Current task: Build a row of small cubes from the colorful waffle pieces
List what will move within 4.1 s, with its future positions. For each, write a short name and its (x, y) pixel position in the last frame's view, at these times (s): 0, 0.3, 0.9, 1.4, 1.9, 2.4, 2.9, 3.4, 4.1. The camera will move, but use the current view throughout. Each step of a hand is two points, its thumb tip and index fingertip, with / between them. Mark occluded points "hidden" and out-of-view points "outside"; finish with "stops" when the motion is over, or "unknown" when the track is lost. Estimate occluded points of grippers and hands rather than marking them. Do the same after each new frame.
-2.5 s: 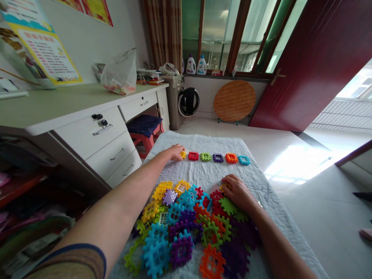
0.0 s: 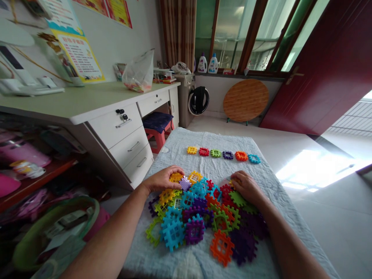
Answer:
yellow square frame piece: (176, 177) (176, 177) (176, 177) (179, 171) stops
left hand: (181, 188)/(185, 177) (182, 185)/(185, 175) (183, 182)/(188, 174) (181, 174)/(182, 170) (186, 181)/(186, 177) (172, 178)/(178, 169) (174, 176)/(177, 168) (170, 170)/(171, 160) (178, 180)/(185, 171)

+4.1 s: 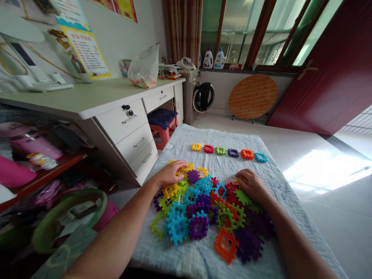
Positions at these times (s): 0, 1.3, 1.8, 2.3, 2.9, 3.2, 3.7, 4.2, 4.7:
small yellow waffle insert: (172, 162) hidden hidden (174, 164) (174, 163) (178, 159) (197, 144) stops
yellow square frame piece: (186, 168) (187, 166) (183, 160) (174, 164) (174, 163) (178, 159) (197, 144) stops
left hand: (182, 176)/(190, 168) (184, 172)/(190, 161) (184, 165)/(185, 154) (176, 169)/(174, 161) (178, 167)/(173, 162) (180, 164)/(176, 158) (198, 150)/(198, 143) (197, 152)/(200, 145) (196, 152)/(200, 146)

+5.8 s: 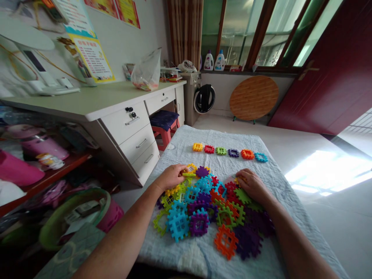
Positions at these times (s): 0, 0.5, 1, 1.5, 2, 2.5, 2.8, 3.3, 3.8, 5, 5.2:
lime green gear piece: (187, 175) (180, 167) (182, 166) (182, 166) (182, 166) (182, 166) (182, 166) (182, 166) (181, 169) (181, 167) (181, 164)
lime green square frame piece: (183, 184) (183, 184) (183, 182) (183, 181) (180, 172) (181, 174) (181, 175) (180, 174) (181, 169) (181, 167) (181, 164)
left hand: (183, 178)/(188, 175) (178, 169)/(178, 164) (184, 191)/(188, 177) (183, 180)/(187, 177) (182, 179)/(183, 174) (183, 183)/(185, 170) (180, 182)/(184, 170) (182, 182)/(185, 167) (183, 175)/(186, 163) (179, 174)/(186, 165) (180, 170)/(185, 162)

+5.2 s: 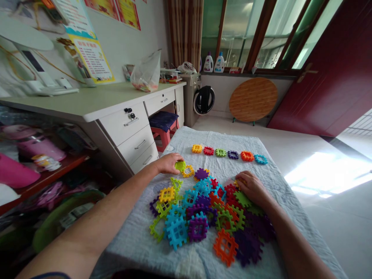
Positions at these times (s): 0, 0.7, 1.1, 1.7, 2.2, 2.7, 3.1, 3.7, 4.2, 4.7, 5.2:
lime green gear piece: (180, 166) (187, 145) stops
lime green square frame piece: (180, 166) (187, 145) stops
violet waffle block: (198, 229) (198, 229) (198, 229) (198, 229) (198, 229) (198, 229) (198, 229) (198, 229) (201, 205) (194, 180) (185, 171)
left hand: (179, 172)/(184, 163) (184, 151)/(189, 145) (184, 151)/(188, 147) (184, 151)/(189, 146) (181, 153)/(188, 140) (179, 169)/(183, 158) (172, 171)/(173, 166) (195, 233)/(201, 199) (193, 221)/(207, 210) (198, 188)/(202, 172) (174, 172)/(177, 169)
right hand: (238, 180)/(235, 180) (238, 180)/(234, 180) (238, 180)/(235, 180) (238, 179)/(235, 180) (238, 179)/(235, 180) (246, 178)/(243, 174) (251, 181)/(250, 183) (243, 182)/(246, 183) (244, 183)/(245, 182) (244, 182)/(245, 182) (243, 179)/(242, 177)

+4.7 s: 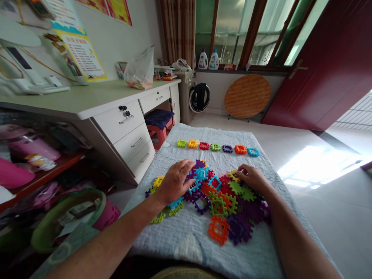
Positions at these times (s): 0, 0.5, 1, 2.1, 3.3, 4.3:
violet waffle block: (189, 172) (181, 165) (181, 165) (184, 163) (173, 161) (170, 145)
yellow lattice waffle piece: (234, 176) (229, 173) (224, 173) (217, 171) stops
left hand: (194, 179)/(197, 164) (170, 166)/(173, 163) (176, 168)/(180, 164) (186, 167)/(186, 162) (175, 167)/(179, 159) (167, 150)/(172, 146)
right hand: (237, 173)/(238, 173) (236, 170)/(235, 168) (236, 171)/(230, 171) (235, 169)/(234, 168) (234, 171)/(233, 170) (235, 171)/(232, 171)

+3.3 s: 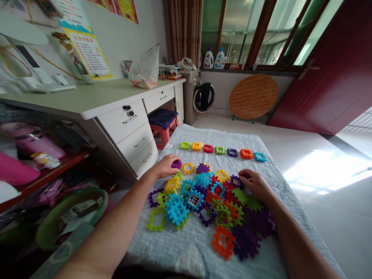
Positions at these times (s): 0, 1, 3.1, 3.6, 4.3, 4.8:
violet waffle block: (176, 164) (173, 147) (175, 144) stops
dark purple square frame piece: (237, 181) (237, 181) (237, 181) (237, 181) (239, 180) (244, 175)
left hand: (178, 171)/(182, 161) (171, 153)/(175, 148) unknown
right hand: (240, 178)/(238, 176) (241, 178)/(238, 177) (242, 177)/(239, 176) (249, 176)/(247, 174) (240, 181)/(241, 178) (245, 177)/(243, 176)

